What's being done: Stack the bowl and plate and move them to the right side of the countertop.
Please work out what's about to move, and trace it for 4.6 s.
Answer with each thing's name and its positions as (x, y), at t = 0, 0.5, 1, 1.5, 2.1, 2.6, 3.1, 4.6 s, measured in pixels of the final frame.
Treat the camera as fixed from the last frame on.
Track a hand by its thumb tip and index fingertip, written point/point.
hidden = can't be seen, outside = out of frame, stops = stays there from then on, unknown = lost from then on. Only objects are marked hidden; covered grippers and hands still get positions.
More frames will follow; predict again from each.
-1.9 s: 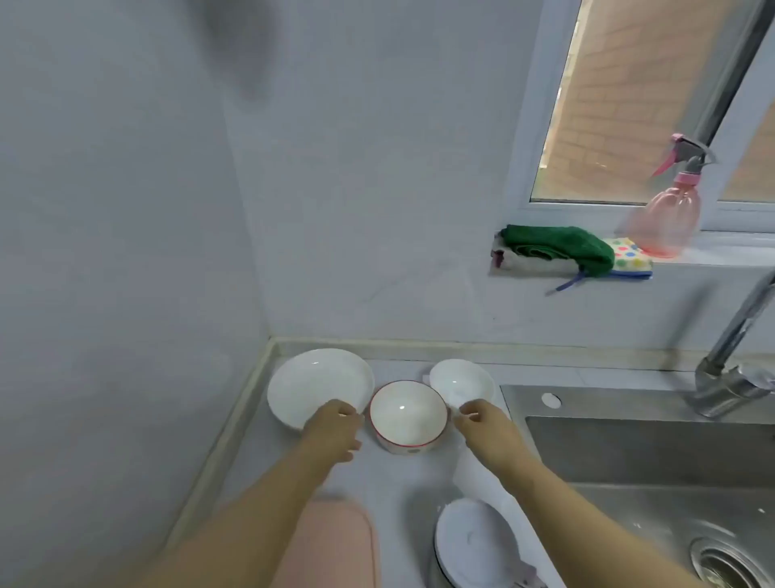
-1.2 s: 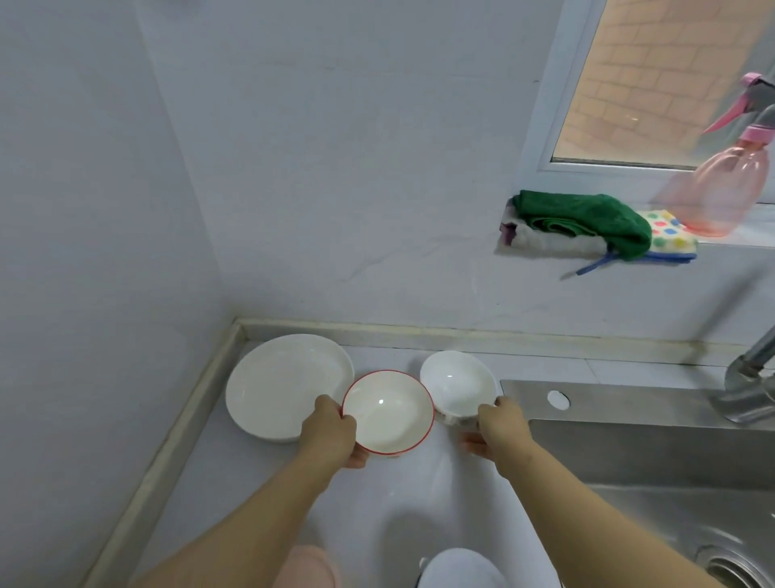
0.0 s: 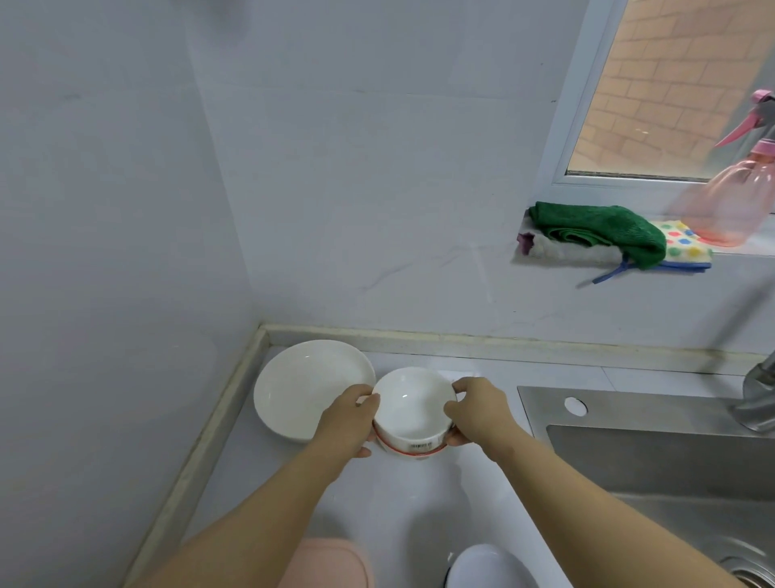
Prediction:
small white bowl: (414, 407) (414, 408) (400, 361) (320, 371) (320, 367) (326, 368) (391, 344) hidden
red-rimmed bowl: (411, 449) (413, 451) (401, 405) (317, 409) (321, 404) (327, 405) (390, 386) hidden
white plate: (314, 388) (314, 388) (314, 388) (314, 388) (314, 388) (311, 405) (377, 398) hidden
left hand: (370, 390)/(378, 387) (379, 399)/(382, 396) (357, 354)/(356, 361) (281, 367)/(280, 378) (249, 400)/(234, 384) (269, 411)/(280, 407) (324, 385)/(325, 381) unknown
right hand: (459, 408)/(448, 400) (459, 409)/(440, 415) (444, 353)/(433, 364) (357, 368)/(352, 371) (373, 401)/(378, 393) (376, 408)/(360, 405) (446, 400)/(430, 393) unknown

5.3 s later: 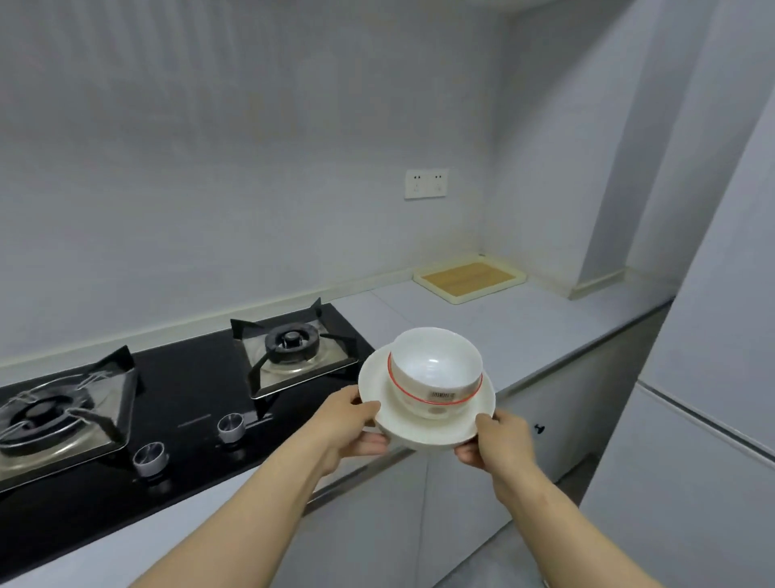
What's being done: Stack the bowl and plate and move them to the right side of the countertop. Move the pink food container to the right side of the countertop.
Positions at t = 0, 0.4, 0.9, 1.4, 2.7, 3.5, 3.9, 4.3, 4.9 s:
small white bowl: (436, 364) (457, 303) (432, 276) (405, 277) (411, 273) stops
red-rimmed bowl: (434, 404) (464, 325) (439, 289) (416, 283) hidden hidden hidden hidden hidden
white plate: (426, 417) (461, 334) (437, 296) (414, 293) (393, 294) stops
left hand: (374, 404)/(384, 397) (421, 334)/(422, 328) (408, 299)/(413, 298) (392, 298)/(395, 295) (377, 255)/(379, 255) outside unknown
right hand: (484, 432)/(468, 425) (499, 329)/(490, 329) (462, 292)/(456, 294) (433, 293)/(426, 288) (405, 243)/(398, 240) (87, 561)/(81, 576) unknown

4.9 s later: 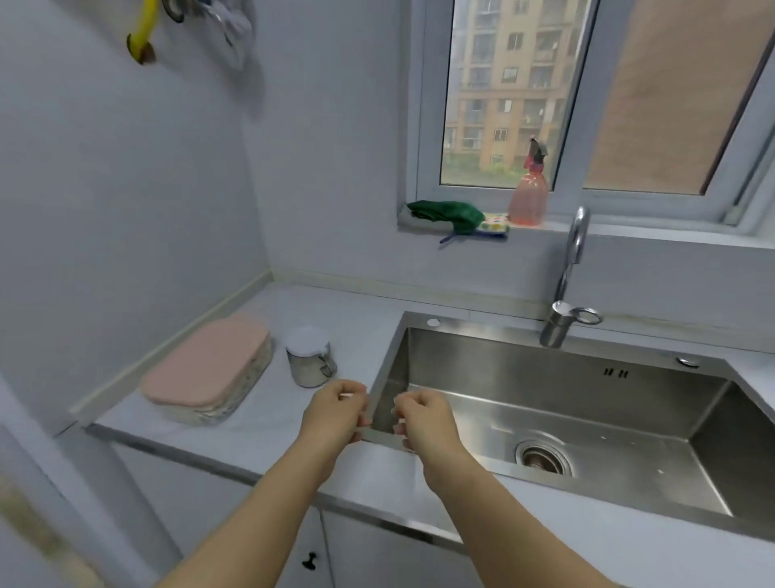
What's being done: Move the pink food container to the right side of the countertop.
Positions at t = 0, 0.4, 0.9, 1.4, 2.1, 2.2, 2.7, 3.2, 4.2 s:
pink-lidded food container: (211, 369) (211, 369) (211, 369) (211, 362) (313, 330) (361, 365) hidden hidden hidden
left hand: (359, 390)/(366, 386) (277, 358)/(282, 356) (193, 357)/(176, 348) (185, 354)/(186, 357) (288, 314)/(299, 320) (332, 342)/(344, 348) unknown
right hand: (401, 401)/(390, 402) (318, 372)/(310, 374) (238, 362)/(230, 366) (214, 357)/(238, 344) (338, 347)/(348, 326) (388, 394)/(402, 368) unknown

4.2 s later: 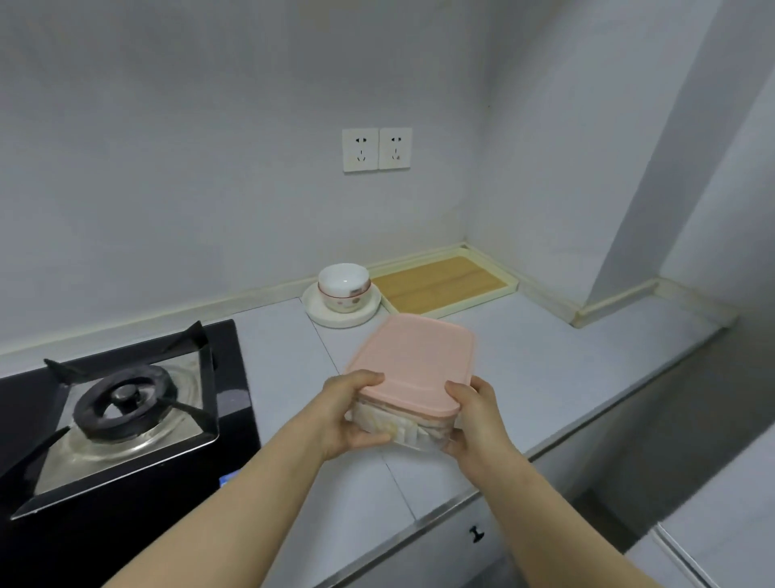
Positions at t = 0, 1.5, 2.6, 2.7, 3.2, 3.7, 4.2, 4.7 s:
pink-lidded food container: (412, 373) (526, 314) (522, 301) (522, 299) (515, 294) (519, 297) (519, 297) hidden
left hand: (387, 381)/(380, 380) (499, 304)/(493, 309) (490, 307)/(477, 303) (491, 307)/(479, 301) (484, 302)/(471, 297) (472, 289)/(455, 289) (380, 289)/(384, 292) (101, 478)/(116, 469)
right hand: (444, 383)/(451, 370) (553, 319)/(558, 317) (533, 316)/(548, 313) (532, 315)/(547, 312) (525, 310)/(539, 305) (537, 293)/(558, 290) (409, 291)/(406, 287) (156, 457)/(144, 463)

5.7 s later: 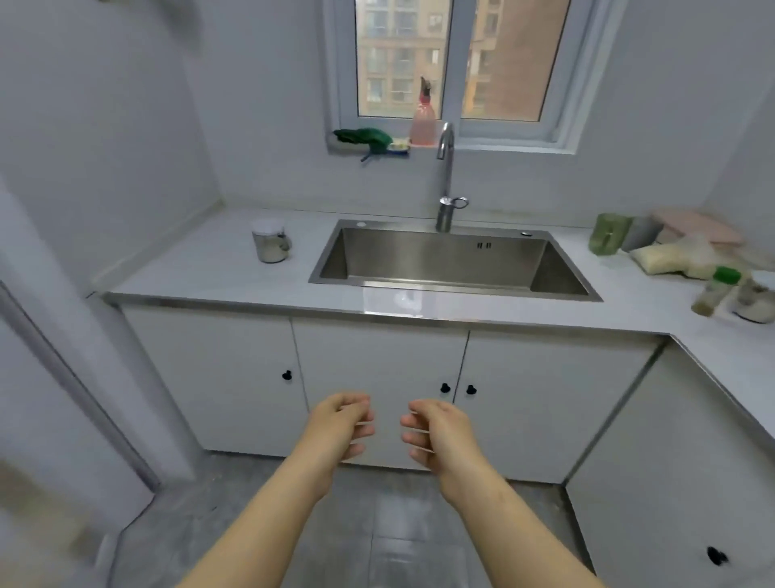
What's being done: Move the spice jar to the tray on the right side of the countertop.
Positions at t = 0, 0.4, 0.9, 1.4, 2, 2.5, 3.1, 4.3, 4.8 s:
white-lidded spice jar with handle: (270, 241) (270, 241) (270, 241) (269, 233) (337, 235) (498, 328) outside hidden hidden
left hand: (365, 401)/(371, 400) (296, 291)/(302, 290) (259, 242)/(258, 240) (270, 229)/(265, 217) (333, 236)/(336, 217) (489, 329)/(511, 300) outside unknown
right hand: (412, 408)/(408, 410) (330, 300)/(326, 299) (296, 250)/(292, 249) (279, 228)/(278, 233) (347, 227)/(337, 236) (514, 321)/(492, 334) outside unknown

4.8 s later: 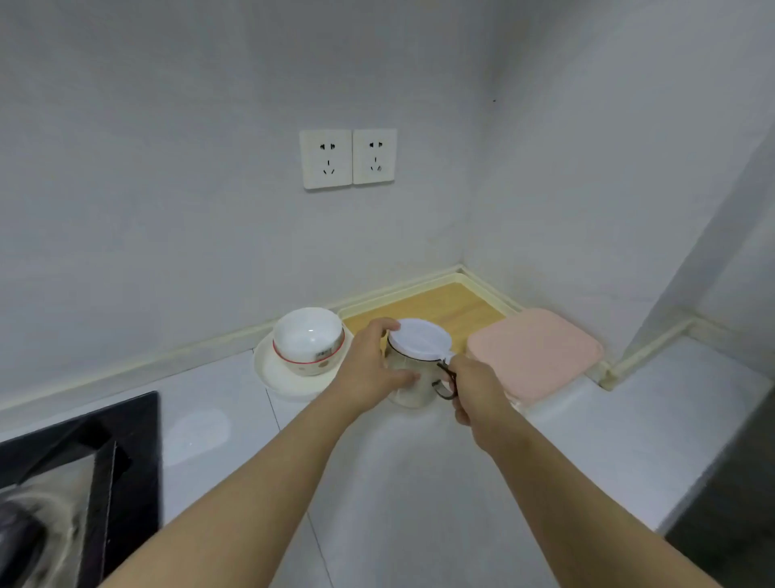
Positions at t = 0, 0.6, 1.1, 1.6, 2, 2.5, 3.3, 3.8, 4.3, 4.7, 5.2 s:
white-lidded spice jar with handle: (418, 360) (460, 280) (461, 275) (464, 269) (464, 269) hidden hidden hidden hidden hidden hidden
left hand: (419, 371)/(404, 323) (436, 291)/(421, 284) (440, 292)/(428, 287) (429, 281)/(419, 275) (265, 288)/(261, 281) unknown
right hand: (450, 368)/(450, 377) (469, 284)/(468, 285) (470, 280)/(465, 288) (478, 263)/(481, 268) (317, 283)/(313, 281) unknown

